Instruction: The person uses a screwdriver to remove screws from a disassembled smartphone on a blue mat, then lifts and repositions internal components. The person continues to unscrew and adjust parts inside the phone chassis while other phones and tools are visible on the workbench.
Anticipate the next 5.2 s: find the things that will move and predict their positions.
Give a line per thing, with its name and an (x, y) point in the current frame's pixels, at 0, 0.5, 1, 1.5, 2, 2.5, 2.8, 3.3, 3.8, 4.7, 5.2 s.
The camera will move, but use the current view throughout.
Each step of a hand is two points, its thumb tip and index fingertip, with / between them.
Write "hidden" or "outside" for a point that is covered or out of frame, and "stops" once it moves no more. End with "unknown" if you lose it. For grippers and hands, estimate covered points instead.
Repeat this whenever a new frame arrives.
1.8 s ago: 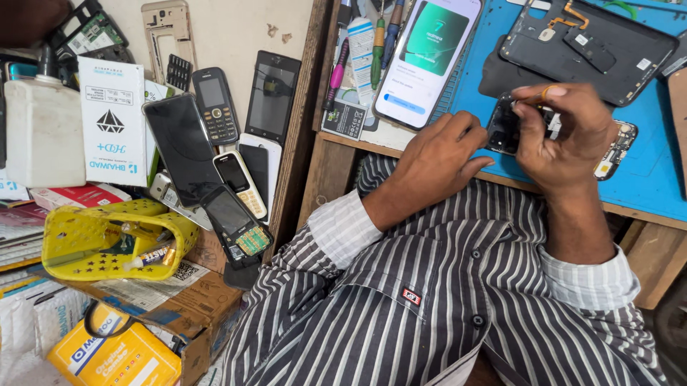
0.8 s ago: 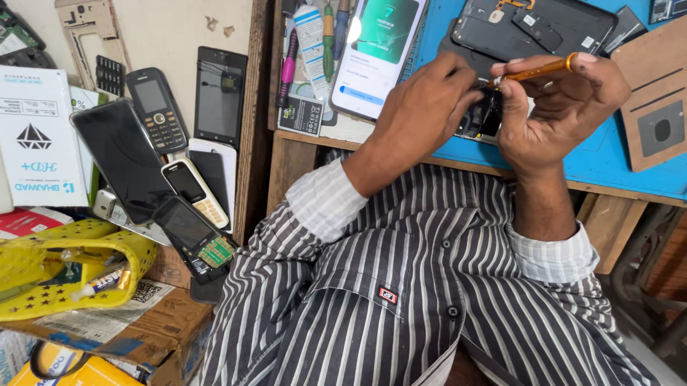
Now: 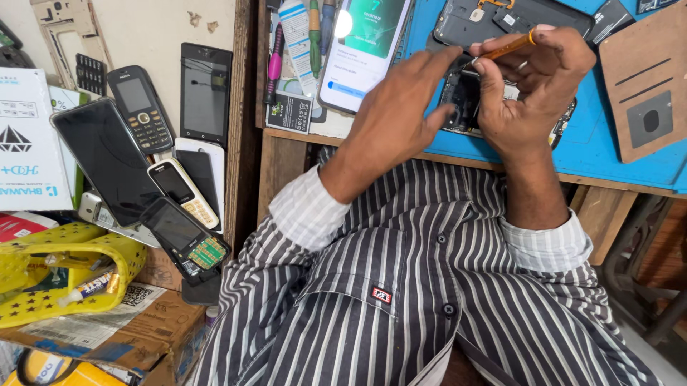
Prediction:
orange precision screwdriver: (502, 49) (483, 61) (483, 51) (478, 54) (486, 48) (526, 48) (637, 32) (606, 113) (598, 130) hidden hidden
disassembled smartphone with exposed battery: (505, 108) (497, 109) (494, 107) (499, 107) (501, 106) (492, 109) (495, 107) (504, 106) (503, 114) (485, 91) (488, 100)
left hand: (448, 108)/(453, 47) (451, 131)/(445, 56) (449, 131)/(443, 56) (450, 128)/(441, 52) (452, 130)/(446, 52) (463, 92)/(462, 57) (478, 38)/(475, 31) (461, 133)/(479, 66) (453, 139)/(479, 74) (415, 54)/(525, 54) (443, 60)/(519, 73)
right hand: (480, 54)/(538, 35) (463, 69)/(507, 52) (465, 60)/(508, 34) (458, 70)/(512, 42) (468, 64)/(515, 35) (501, 55)/(568, 33) (591, 43)/(681, 25) (585, 135)/(596, 132) (537, 156)/(589, 105) (493, 123)/(541, 64) (509, 93)/(520, 72)

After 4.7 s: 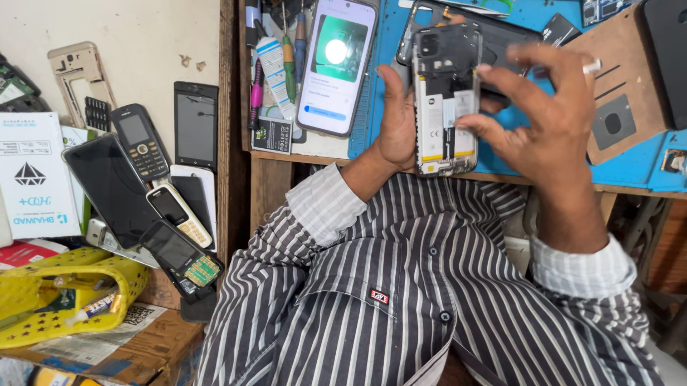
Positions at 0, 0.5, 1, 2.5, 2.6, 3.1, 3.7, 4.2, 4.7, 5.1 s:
orange precision screwdriver: hidden hidden hidden (562, 129) (551, 112) (604, 117) (524, 99) (513, 97) (535, 82) (533, 66)
disassembled smartphone with exposed battery: (447, 100) (453, 107) (457, 112) (459, 111) (456, 109) (460, 115) (463, 120) stops
left hand: (378, 71)/(477, 64) (408, 75)/(480, 82) (434, 74)/(488, 96) (432, 73)/(479, 43) (430, 70)/(477, 42) (449, 86)/(483, 50) (458, 120)/(488, 58) (457, 117)/(490, 57) (457, 115)/(486, 68) (456, 116)/(478, 78)
right hand: (451, 126)/(484, 71) (466, 99)/(471, 79) (480, 81)/(485, 80) (545, 109)/(556, 100) (543, 122)/(569, 109) (594, 118)/(635, 83) (520, 106)/(577, 107) (489, 112)/(553, 95) (503, 87)/(586, 79) (500, 73)/(580, 60)

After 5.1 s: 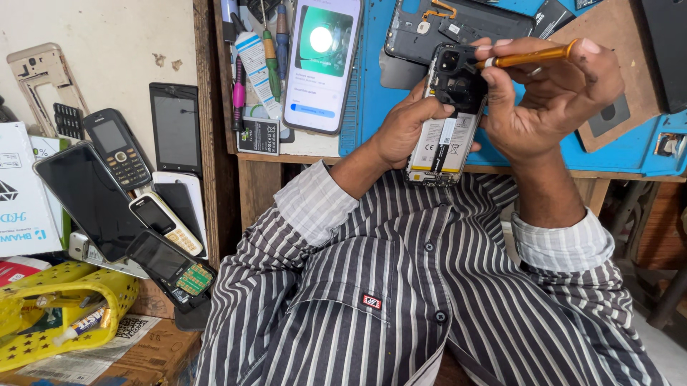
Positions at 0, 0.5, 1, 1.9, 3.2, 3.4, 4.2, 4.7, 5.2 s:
orange precision screwdriver: (521, 59) (516, 55) (581, 51) (571, 25) (536, 77) (529, 88) (523, 80) (531, 80) (535, 77)
left hand: (443, 110)/(465, 68) (449, 110)/(472, 71) (447, 109)/(476, 47) (444, 107)/(470, 48) (441, 108)/(468, 54) (442, 113)/(467, 48) (450, 116)/(466, 51) (449, 118)/(467, 45) (446, 120)/(466, 44)
right hand: (487, 67)/(570, 52) (489, 69)/(567, 47) (535, 61)/(662, 48) (549, 32)/(548, 25) (508, 79)/(591, 64) (505, 93)/(573, 81) (501, 93)/(563, 69) (501, 94)/(572, 71) (506, 88)/(574, 66)

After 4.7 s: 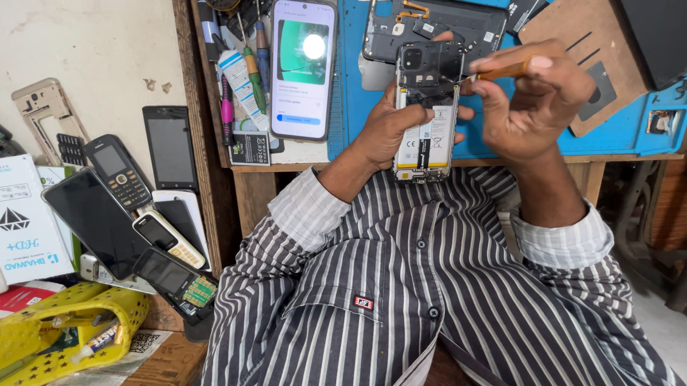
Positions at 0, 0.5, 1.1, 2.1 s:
left hand: (429, 116)/(441, 42) (426, 118)/(440, 41) (428, 106)/(447, 60) (429, 91)/(447, 49)
right hand: (471, 89)/(533, 61) (476, 82)/(536, 57) (476, 72)/(539, 51) (477, 78)/(541, 58)

